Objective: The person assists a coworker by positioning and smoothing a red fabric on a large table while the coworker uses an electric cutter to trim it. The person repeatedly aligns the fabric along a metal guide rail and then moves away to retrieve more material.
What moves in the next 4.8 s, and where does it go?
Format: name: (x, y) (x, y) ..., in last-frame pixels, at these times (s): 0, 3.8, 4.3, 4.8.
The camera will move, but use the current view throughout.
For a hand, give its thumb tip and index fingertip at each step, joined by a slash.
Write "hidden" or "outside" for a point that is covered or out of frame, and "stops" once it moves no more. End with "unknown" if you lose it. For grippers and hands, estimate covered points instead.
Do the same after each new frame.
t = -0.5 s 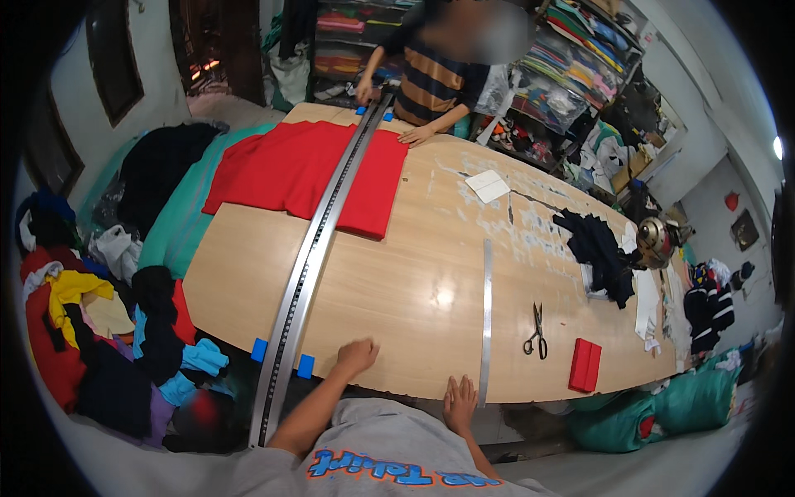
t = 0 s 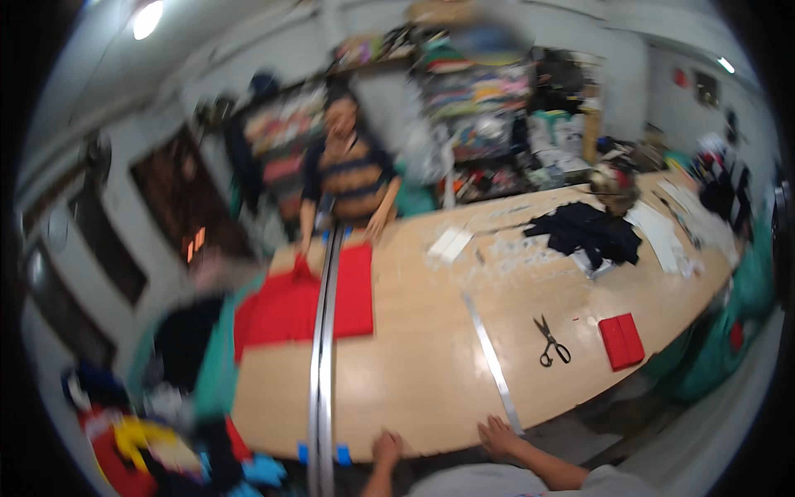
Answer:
left hand: (397, 434)/(390, 437) (434, 439)/(438, 437) (457, 437)/(459, 434) (446, 454)/(448, 451)

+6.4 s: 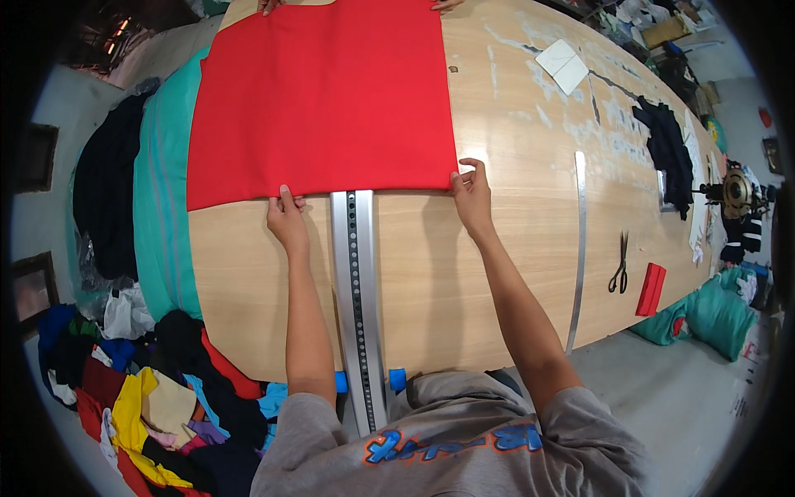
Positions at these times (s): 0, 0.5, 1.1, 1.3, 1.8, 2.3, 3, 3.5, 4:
long metal guide rail: (355, 255) (355, 255) (355, 255) (355, 255) (355, 255) (355, 255) (355, 255) (360, 231) (355, 217)
left hand: (283, 183)/(293, 188) (286, 183)/(299, 197) (315, 233)/(313, 228) (409, 297)/(408, 291) (449, 337)/(441, 331) (452, 337)/(440, 327) (430, 344)/(430, 335) (360, 418)/(361, 419) (357, 419)/(364, 424)
right hand: (455, 173)/(464, 162) (457, 173)/(463, 160) (486, 288)/(490, 287) (492, 322)/(496, 319) (491, 302)/(486, 301) (499, 305)/(493, 306) (503, 302)/(499, 298) (409, 199)/(398, 144) (386, 201)/(384, 153)

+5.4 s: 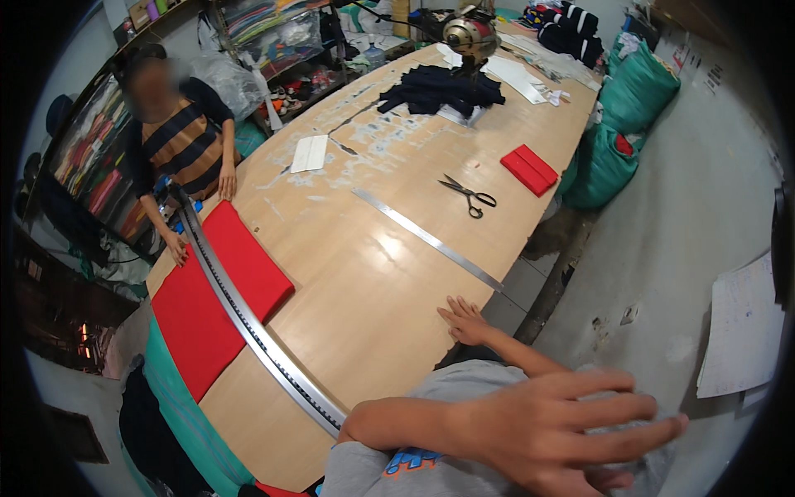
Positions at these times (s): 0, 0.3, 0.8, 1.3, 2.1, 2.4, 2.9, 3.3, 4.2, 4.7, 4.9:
large red fabric piece: (196, 326) (196, 326) (196, 326) (196, 326) (196, 326) (196, 326) (196, 326) (196, 326) (196, 326) (196, 326) (205, 303)
left hand: (638, 469)/(664, 471) (490, 370)/(490, 348) (356, 387)/(345, 374) (350, 359)/(347, 349) (370, 368)/(372, 366) (378, 361)/(399, 378) (365, 356)/(395, 375) (365, 355)/(395, 374) (340, 361)/(362, 357) (241, 363)/(254, 361) (242, 349)/(252, 349)
right hand: (452, 332)/(439, 309) (450, 338)/(439, 310) (456, 335)/(445, 304) (454, 339)/(444, 304) (443, 342)/(444, 304) (442, 343)/(447, 301) (443, 337)/(448, 295) (442, 337)/(447, 295) (452, 342)/(449, 304) (306, 276)/(311, 278) (295, 280)/(303, 279)

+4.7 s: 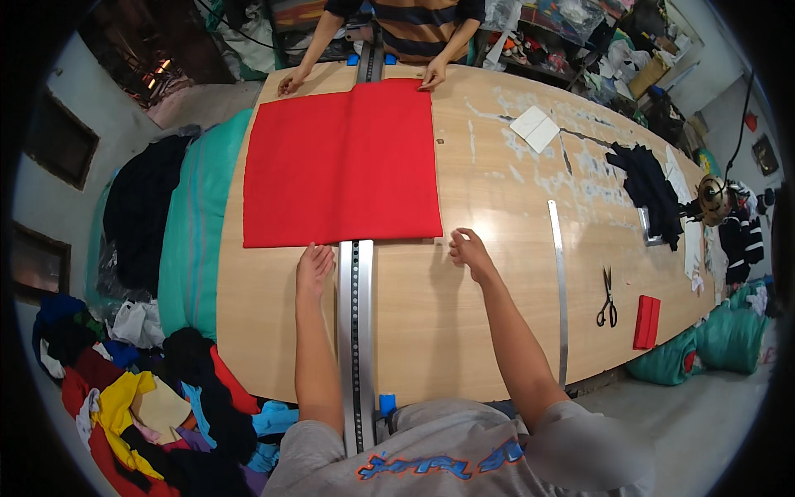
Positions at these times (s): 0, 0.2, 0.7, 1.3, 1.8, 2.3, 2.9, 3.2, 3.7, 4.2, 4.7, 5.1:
left hand: (311, 241)/(320, 245) (322, 229)/(329, 233) (321, 222)/(325, 230) (321, 231)/(330, 240) (324, 233)/(332, 242) (292, 307)/(282, 300) (283, 335)/(268, 329) (283, 335)/(268, 328) (283, 334)/(267, 327) (283, 335)/(267, 327) (282, 334)/(267, 327) (313, 331)/(310, 327)
right hand: (455, 232)/(453, 234) (440, 224)/(444, 227) (438, 228)/(438, 231) (439, 225)/(441, 235) (443, 227)/(447, 234) (519, 276)/(521, 274) (549, 304)/(564, 299) stops

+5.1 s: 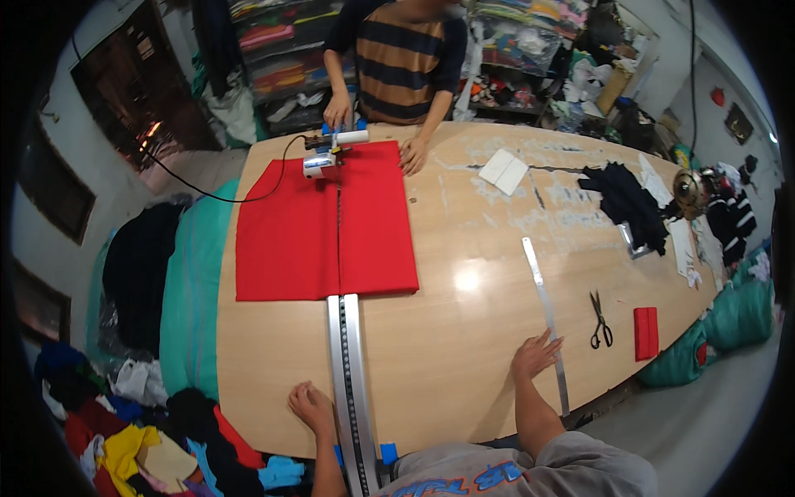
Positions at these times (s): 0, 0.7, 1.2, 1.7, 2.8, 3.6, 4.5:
large red fabric piece: (317, 226) (317, 226) (317, 226) (317, 226) (291, 227) (383, 118) (383, 118)
long metal guide rail: (343, 313) (342, 312) (334, 273) (341, 282) stops
left hand: (310, 390)/(307, 386) (333, 392)/(337, 398) (323, 393)/(331, 408) (316, 375)/(321, 376) (292, 271)/(294, 272) (371, 269)/(373, 266) (298, 363)/(284, 354)
right hand: (537, 339)/(552, 330) (363, 292)/(359, 257) (366, 305)/(358, 273) (464, 341)/(469, 320) (502, 366)/(508, 345) (503, 365)/(508, 345) (507, 361)/(512, 342)

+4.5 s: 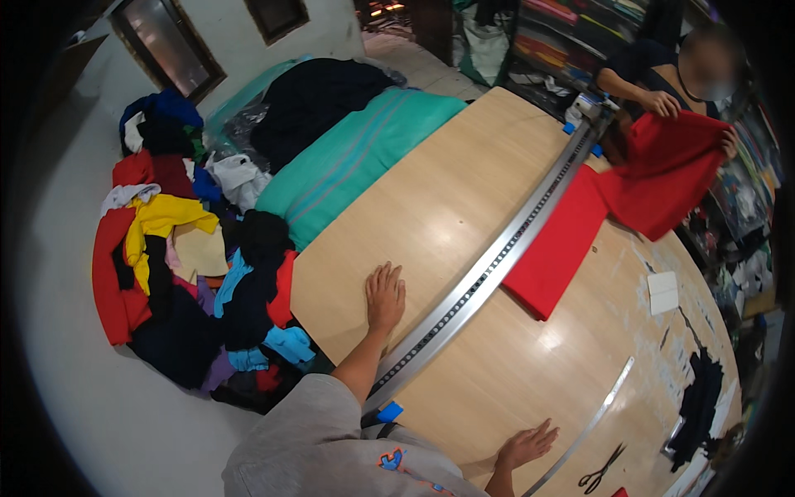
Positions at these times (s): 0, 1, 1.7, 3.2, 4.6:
large red fabric piece: (665, 168) (665, 168) (665, 168) (576, 224) (532, 220)
left hand: (402, 284)/(398, 268) (392, 277)/(382, 264) (388, 278)/(378, 264) (468, 219)/(465, 225) (443, 242)/(438, 227)
right hand: (535, 430)/(552, 421) (534, 434)/(553, 423) (589, 346)/(581, 333) (548, 297)/(542, 309) (581, 382)/(584, 381)

